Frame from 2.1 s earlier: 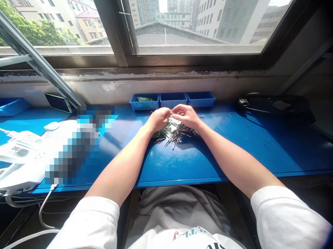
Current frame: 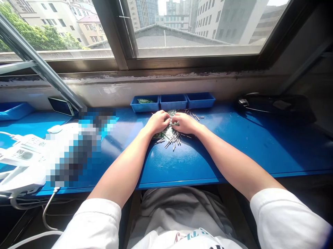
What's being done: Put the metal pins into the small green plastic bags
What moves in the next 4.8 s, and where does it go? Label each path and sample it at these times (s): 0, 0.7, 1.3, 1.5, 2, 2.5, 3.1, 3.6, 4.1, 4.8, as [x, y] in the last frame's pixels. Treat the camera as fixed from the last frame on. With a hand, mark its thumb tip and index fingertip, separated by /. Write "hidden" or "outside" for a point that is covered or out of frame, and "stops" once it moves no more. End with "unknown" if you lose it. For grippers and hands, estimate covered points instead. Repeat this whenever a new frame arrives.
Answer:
metal pin: hidden hidden [173, 114] [172, 113] [175, 111] [174, 111] [192, 96] hidden hidden hidden
left hand: [170, 119]/[170, 119] [169, 119]/[171, 118] [172, 113]/[172, 112] [171, 112]/[171, 111] [171, 113]/[170, 114] [171, 112]/[171, 116] [170, 115]/[170, 115] [170, 117]/[170, 117] stops
right hand: [173, 126]/[173, 125] [174, 122]/[173, 123] [172, 118]/[171, 116] [172, 117]/[173, 117] [176, 111]/[175, 114] [176, 113]/[177, 112] [186, 110]/[190, 98] [186, 110]/[190, 100] [178, 132]/[175, 131] [175, 133]/[173, 132]

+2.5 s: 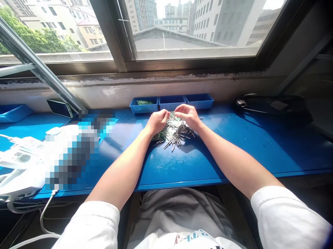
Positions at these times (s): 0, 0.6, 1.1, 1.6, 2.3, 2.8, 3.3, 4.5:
metal pin: [173, 113] [191, 97] hidden hidden hidden hidden hidden hidden
metal pin: hidden hidden hidden hidden hidden [172, 120] [173, 116] [188, 99]
right hand: [175, 114]/[176, 113] [185, 111]/[189, 99] [185, 111]/[189, 101] [177, 134]/[175, 132] [175, 134]/[172, 133] [175, 125]/[174, 126] [176, 121]/[175, 122] [188, 107]/[189, 100]

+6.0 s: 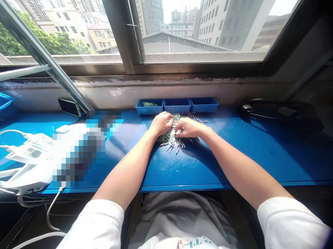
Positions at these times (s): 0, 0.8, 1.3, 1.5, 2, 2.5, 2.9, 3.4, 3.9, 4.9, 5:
metal pin: hidden [178, 114] [178, 115] [177, 114] [191, 102] hidden hidden hidden hidden hidden hidden
left hand: [172, 119]/[173, 119] [176, 116]/[177, 116] [175, 116]/[176, 116] [174, 116]/[175, 116] [171, 117]/[171, 112] [168, 119]/[172, 118] [166, 119]/[171, 118] [167, 123]/[172, 122] [172, 115]/[176, 112] [176, 119]/[178, 116] [176, 118]/[177, 115]
right hand: [177, 135]/[176, 135] [178, 115]/[177, 117] [179, 114]/[178, 117] [178, 115]/[178, 114] [191, 110]/[192, 104] [196, 113]/[201, 102] [181, 121]/[180, 118] [173, 129]/[171, 128] [176, 118]/[176, 119] [177, 118]/[178, 117] [178, 118]/[179, 116]

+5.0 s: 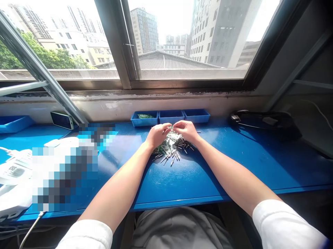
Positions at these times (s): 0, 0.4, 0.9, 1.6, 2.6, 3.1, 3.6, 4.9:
metal pin: [172, 127] [171, 127] [187, 112] hidden hidden hidden hidden hidden
metal pin: hidden hidden hidden hidden [169, 131] [172, 130] [174, 127] [193, 113]
left hand: [170, 130]/[172, 126] [169, 129]/[171, 129] [160, 127]/[164, 124] [160, 133]/[165, 131] [167, 133]/[169, 133] [170, 133]/[171, 132] [169, 128]/[171, 127] [162, 128]/[164, 128]
right hand: [173, 129]/[173, 128] [173, 128]/[173, 127] [186, 124]/[186, 116] [186, 122]/[188, 118] [170, 134]/[169, 134] [173, 132]/[171, 134] [176, 125]/[178, 133] [187, 125]/[190, 114]

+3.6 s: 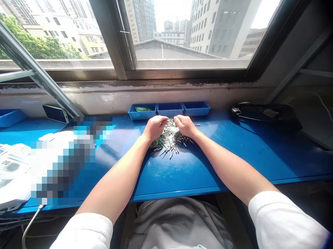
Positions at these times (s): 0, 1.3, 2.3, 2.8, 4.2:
metal pin: [173, 120] [192, 105] hidden hidden hidden
left hand: [168, 121]/[169, 120] [161, 122]/[162, 121] [161, 130]/[160, 131] [164, 125]/[162, 128] [167, 123]/[170, 123]
right hand: [174, 118]/[177, 126] [186, 118]/[190, 107] [172, 129]/[172, 129] [172, 128]/[171, 127] [171, 124]/[170, 121]

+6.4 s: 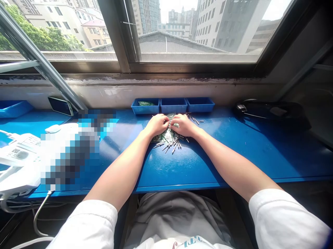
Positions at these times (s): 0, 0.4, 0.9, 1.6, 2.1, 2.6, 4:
metal pin: [170, 123] [172, 118] [173, 118] [173, 116] [173, 116] [181, 102] hidden
left hand: [169, 122]/[170, 123] [168, 122]/[173, 120] [173, 122]/[173, 120] [172, 118]/[173, 117] [172, 118]/[172, 118] [168, 116]/[168, 111] [168, 123]/[169, 123]
right hand: [170, 127]/[171, 128] [173, 119]/[172, 119] [174, 117]/[172, 117] [175, 115]/[176, 121] [173, 115]/[174, 118] [180, 112]/[180, 105] [173, 123]/[172, 124]

